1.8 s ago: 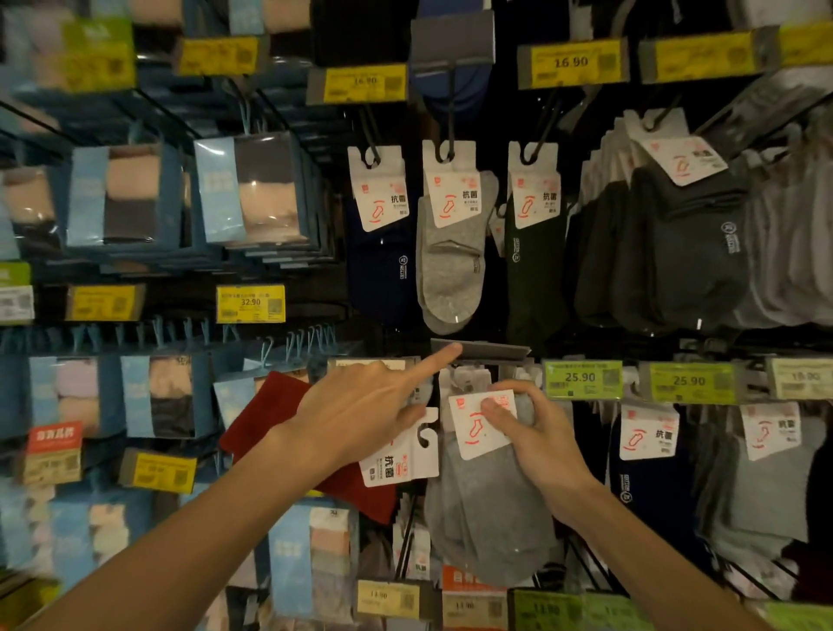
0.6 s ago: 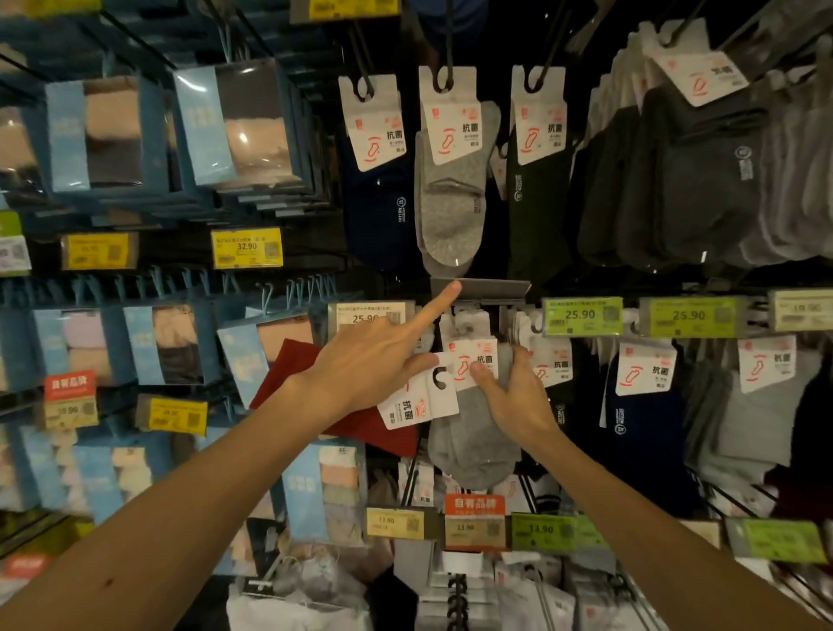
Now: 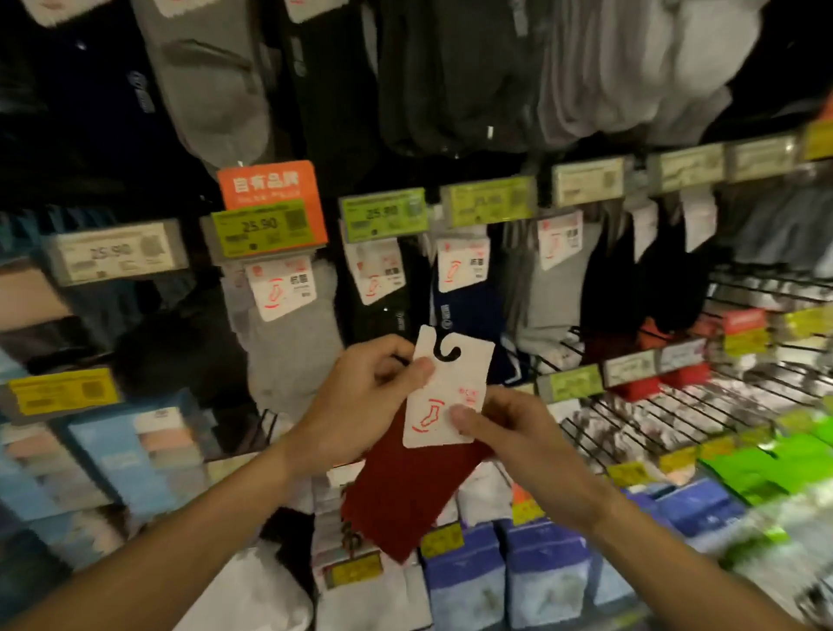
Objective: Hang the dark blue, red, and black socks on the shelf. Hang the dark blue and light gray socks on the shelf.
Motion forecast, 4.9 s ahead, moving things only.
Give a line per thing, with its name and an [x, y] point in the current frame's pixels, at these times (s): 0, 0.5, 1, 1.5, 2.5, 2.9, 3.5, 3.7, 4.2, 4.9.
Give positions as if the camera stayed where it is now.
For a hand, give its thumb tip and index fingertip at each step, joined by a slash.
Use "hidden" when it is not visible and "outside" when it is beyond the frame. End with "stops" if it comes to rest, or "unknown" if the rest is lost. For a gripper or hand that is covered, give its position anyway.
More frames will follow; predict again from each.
red socks: [416, 462] [743, 453] outside [810, 297] [786, 250] [766, 250] [745, 252] stops
left hand: [426, 362]/[429, 368] [745, 357]/[747, 354] outside [825, 204]/[799, 156] [823, 153]/outside [807, 163]/outside outside outside outside outside
right hand: [452, 406]/[448, 418] [786, 355]/[775, 357] outside outside/[830, 224] [804, 160]/[789, 162] [778, 170]/[767, 174] outside outside outside outside

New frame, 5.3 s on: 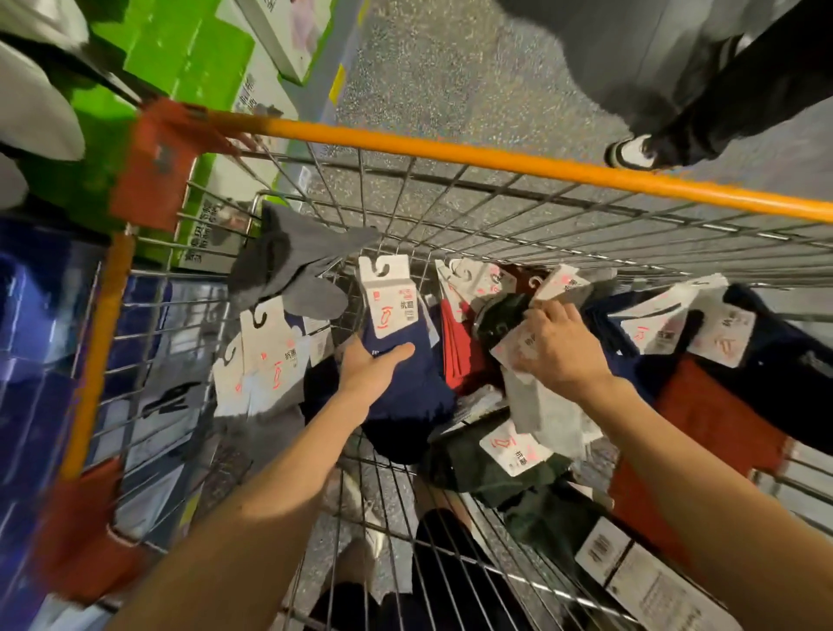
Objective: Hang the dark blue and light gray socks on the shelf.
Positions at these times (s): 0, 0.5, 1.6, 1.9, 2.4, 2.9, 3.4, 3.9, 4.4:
light gray socks with folded cuffs: [540, 397] [554, 425] hidden hidden hidden hidden hidden hidden hidden
left hand: [408, 349]/[389, 332] [422, 383]/[401, 356] unknown
right hand: [513, 353]/[529, 312] [528, 406]/[541, 366] unknown

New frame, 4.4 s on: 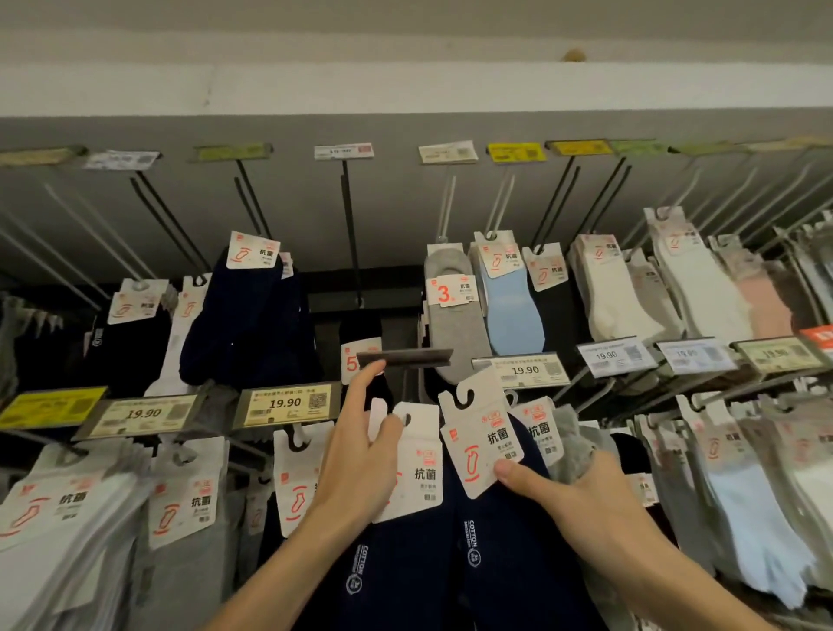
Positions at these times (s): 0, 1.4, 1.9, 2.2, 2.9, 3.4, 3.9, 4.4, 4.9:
bunch of dark blue socks: [449, 533] [496, 586] [404, 570] [396, 562] [408, 553] [388, 549] [387, 566] [415, 590] [421, 543]
light gray socks with folded cuffs: [573, 455] [561, 474] [526, 583] [531, 577] [543, 598] outside outside outside outside
cream 19.90 price tag holder: [405, 356] [406, 375] [406, 380] [405, 368] [403, 347] [402, 347] [404, 348] [404, 377] [404, 377]
left hand: [393, 410]/[392, 357] [416, 433]/[399, 377] [386, 446]/[382, 424] [396, 425]/[391, 375] [407, 400]/[400, 341] [397, 392]/[402, 345] [400, 399]/[408, 354] [451, 523]/[411, 426] [460, 562]/[419, 463]
right hand: [495, 471]/[496, 445] [486, 478]/[480, 460] [498, 481]/[477, 489] [514, 464]/[496, 478] [523, 484]/[500, 498] [493, 526]/[470, 547] [500, 568]/[478, 585] [522, 572]/[501, 594] [523, 548]/[506, 570]

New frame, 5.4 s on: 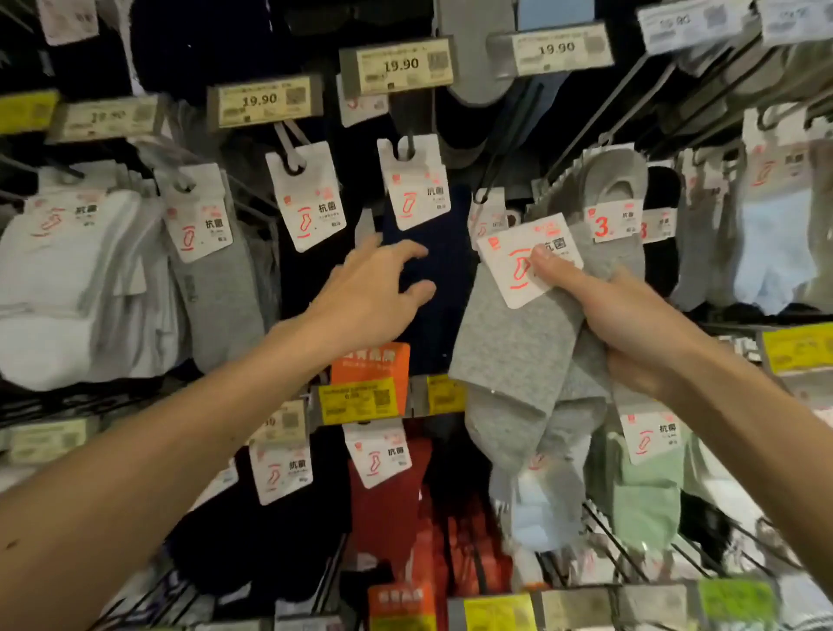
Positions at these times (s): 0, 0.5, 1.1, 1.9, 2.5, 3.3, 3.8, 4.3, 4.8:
light gray socks with folded cuffs: [527, 351] outside outside outside outside outside outside outside [31, 521]
cream 19.90 price tag holder: hidden [63, 435] [63, 435] [63, 435] [63, 435] [63, 435] [25, 408] [2, 406] [30, 407]
left hand: [434, 277]/[427, 241] [248, 586]/[272, 582] outside outside outside outside/[3, 461] [16, 464]/outside [41, 462]/outside [102, 455]/[4, 410]
right hand: [528, 248]/[506, 266] [256, 585]/[239, 575] outside outside outside outside [60, 474]/[72, 463] [83, 471]/[91, 460] [111, 463]/[147, 434]

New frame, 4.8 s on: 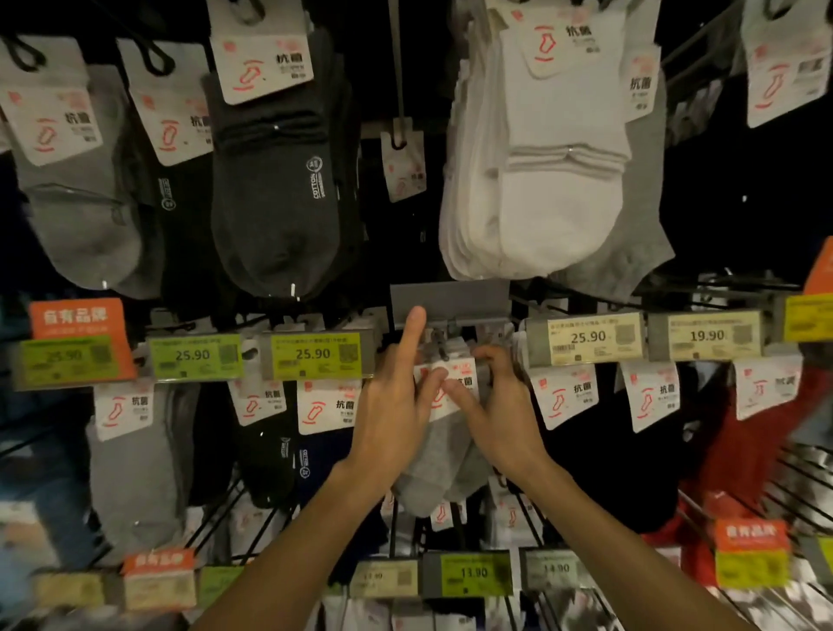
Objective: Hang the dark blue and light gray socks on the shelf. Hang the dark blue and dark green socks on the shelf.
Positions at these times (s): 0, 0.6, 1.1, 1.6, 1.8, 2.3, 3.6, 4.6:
cream 19.90 price tag holder: [450, 303] [441, 342] stops
left hand: [444, 370]/[414, 304] [597, 545]/[518, 552] outside outside outside unknown
right hand: [444, 380]/[468, 352] outside outside unknown

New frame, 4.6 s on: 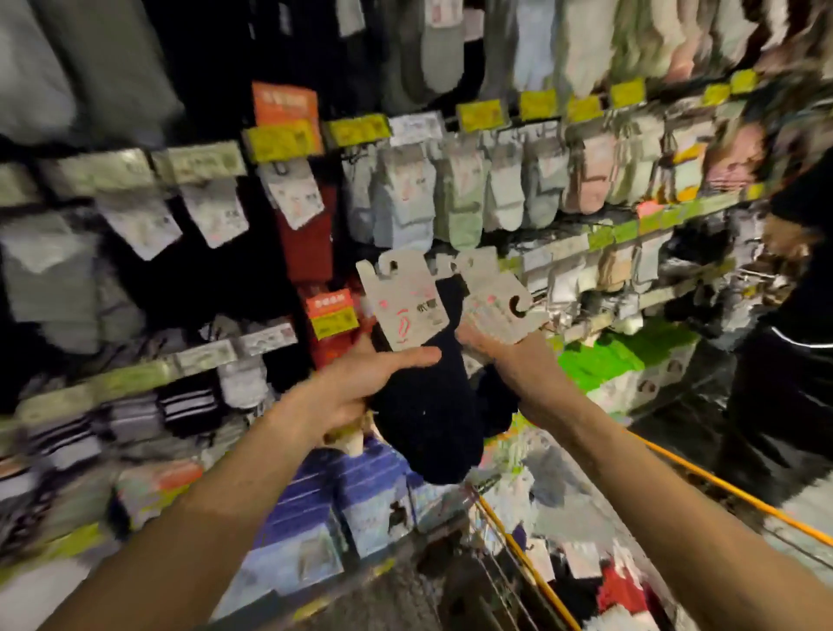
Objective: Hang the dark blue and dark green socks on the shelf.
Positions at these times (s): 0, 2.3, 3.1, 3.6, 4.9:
dark navy pair of socks: [423, 384] [101, 323] [97, 255] [105, 251] [124, 249]
bunch of dark green and navy socks: [495, 345] [224, 278] [235, 257] [210, 253] [192, 241]
cream 25.90 price tag holder: [104, 172] [104, 172] [79, 142] [77, 133] [81, 139]
left hand: [441, 361]/[425, 336] [100, 288]/[110, 287] [97, 194]/[54, 145] [100, 189]/[49, 136] [156, 216]/[61, 132]
right hand: [458, 338]/[469, 310] [202, 273]/[228, 267] [210, 238]/[241, 230] [201, 234]/[214, 225] [176, 214]/[191, 208]

